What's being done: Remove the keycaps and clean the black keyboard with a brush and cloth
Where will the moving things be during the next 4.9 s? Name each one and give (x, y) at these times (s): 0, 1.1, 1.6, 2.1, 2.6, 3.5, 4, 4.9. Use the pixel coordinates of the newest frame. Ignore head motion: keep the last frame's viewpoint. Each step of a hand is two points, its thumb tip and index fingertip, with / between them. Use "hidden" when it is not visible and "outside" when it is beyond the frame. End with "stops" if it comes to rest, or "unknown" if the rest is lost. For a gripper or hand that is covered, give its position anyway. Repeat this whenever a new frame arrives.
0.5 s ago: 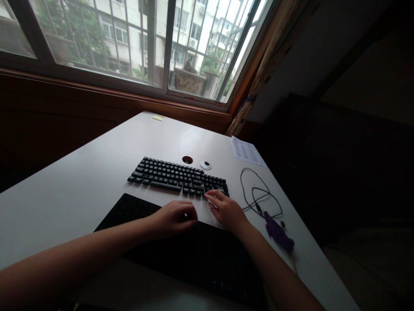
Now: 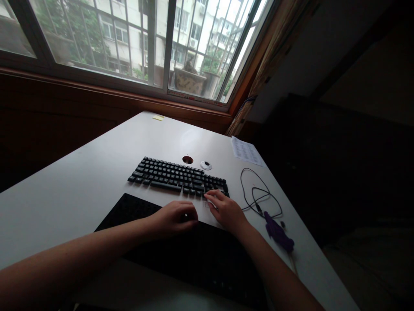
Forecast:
wire keycap puller with black handle: (215, 206) (214, 205) (211, 205) (209, 205) (221, 203) (213, 227) (223, 237) (234, 280)
left hand: (197, 224)/(195, 225) (197, 223)/(195, 224) (197, 224)/(195, 225) (197, 224)/(195, 225) (198, 224)/(195, 225) (196, 222)/(195, 222) (198, 227)/(195, 226) (198, 245)/(198, 246)
right hand: (211, 204)/(204, 197) (209, 201)/(202, 193) (207, 202)/(199, 194) (205, 203)/(197, 195) (216, 200)/(208, 192) (210, 228)/(204, 216) (231, 243)/(228, 232) (217, 267)/(225, 288)

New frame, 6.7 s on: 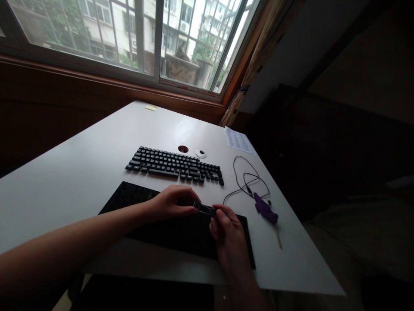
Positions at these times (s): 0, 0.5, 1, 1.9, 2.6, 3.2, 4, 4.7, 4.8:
wire keycap puller with black handle: (215, 213) (214, 219) (215, 222) (215, 219) (208, 221) (213, 219) hidden hidden hidden
black keycap: (197, 205) (198, 209) (200, 210) (197, 208) (198, 211) (199, 209) (209, 182) stops
left hand: (197, 211)/(199, 205) (198, 216)/(201, 210) (197, 215)/(201, 210) (196, 217)/(199, 209) (197, 218)/(200, 211) (197, 215)/(198, 205) (197, 216)/(196, 214) stops
right hand: (218, 210)/(214, 208) (207, 218)/(204, 211) (206, 220)/(205, 215) (206, 213)/(202, 207) (205, 215)/(198, 210) (206, 214)/(201, 207) (212, 184)/(210, 183) (209, 183)/(206, 181) (209, 183)/(206, 181)

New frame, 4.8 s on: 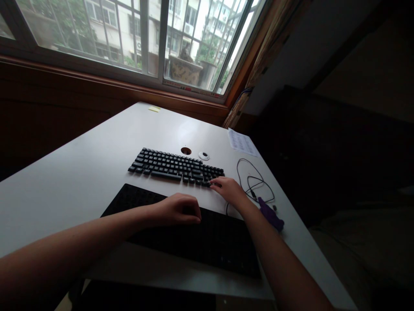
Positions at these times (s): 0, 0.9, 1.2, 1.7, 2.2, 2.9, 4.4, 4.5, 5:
left hand: (200, 223)/(199, 220) (195, 206)/(199, 205) (196, 209)/(198, 201) (194, 209)/(192, 197) (202, 210)/(201, 198) (204, 208)/(203, 196) (203, 208)/(201, 198) stops

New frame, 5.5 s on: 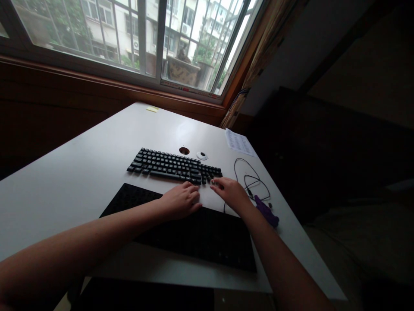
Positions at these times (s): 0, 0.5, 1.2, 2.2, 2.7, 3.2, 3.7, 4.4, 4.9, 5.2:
right hand: (212, 186)/(211, 182) (209, 186)/(205, 180) (208, 187)/(203, 182) stops

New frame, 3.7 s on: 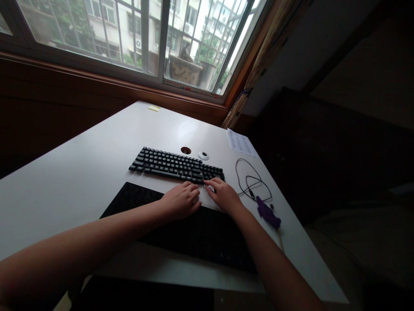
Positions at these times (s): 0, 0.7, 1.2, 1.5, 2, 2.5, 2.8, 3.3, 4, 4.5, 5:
wire keycap puller with black handle: (213, 189) (213, 189) (213, 189) (213, 189) (218, 194) (218, 207) (226, 212) (240, 243) (244, 258) (237, 256) (240, 255)
left hand: (201, 202)/(198, 196) (201, 203)/(198, 197) (201, 203)/(199, 197) (201, 203)/(198, 197) (201, 196)/(201, 194) (202, 198)/(204, 200) (205, 200)/(206, 202) (209, 245)/(209, 243) (208, 238)/(204, 237) stops
right hand: (208, 188)/(203, 183) (208, 188)/(203, 183) (207, 188)/(202, 182) (207, 188)/(202, 183) (213, 192)/(212, 193) (214, 206)/(209, 203) (231, 219)/(230, 211) (230, 239)/(222, 241) (237, 249)/(233, 252) (229, 248)/(227, 249) (229, 246)/(228, 258)

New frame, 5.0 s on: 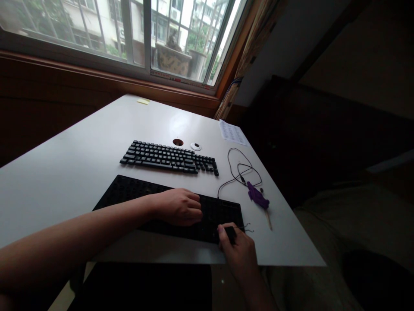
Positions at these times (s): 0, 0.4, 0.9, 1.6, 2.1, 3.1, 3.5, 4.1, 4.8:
wire keycap puller with black handle: (230, 232) (225, 230) (237, 230) (226, 205) (221, 205) (218, 209) (229, 205) (219, 201) (217, 198)
black keycap: hidden hidden (218, 232) (203, 204) (201, 197) (204, 200) (197, 180) (201, 192) (201, 192)
left hand: (200, 220)/(194, 220) (200, 220)/(193, 220) (200, 220)/(194, 220) (203, 211)/(204, 201) (198, 200)/(202, 196) (199, 201)/(203, 197) (198, 188)/(198, 180) (199, 199)/(198, 191) (199, 200)/(199, 190)
right hand: (220, 226)/(219, 237) (215, 224)/(217, 237) (225, 223)/(223, 237) (211, 197)/(212, 216) (219, 195)/(215, 199) (211, 205)/(209, 204) (219, 200)/(226, 188) (208, 198)/(205, 192) (208, 195)/(204, 191)

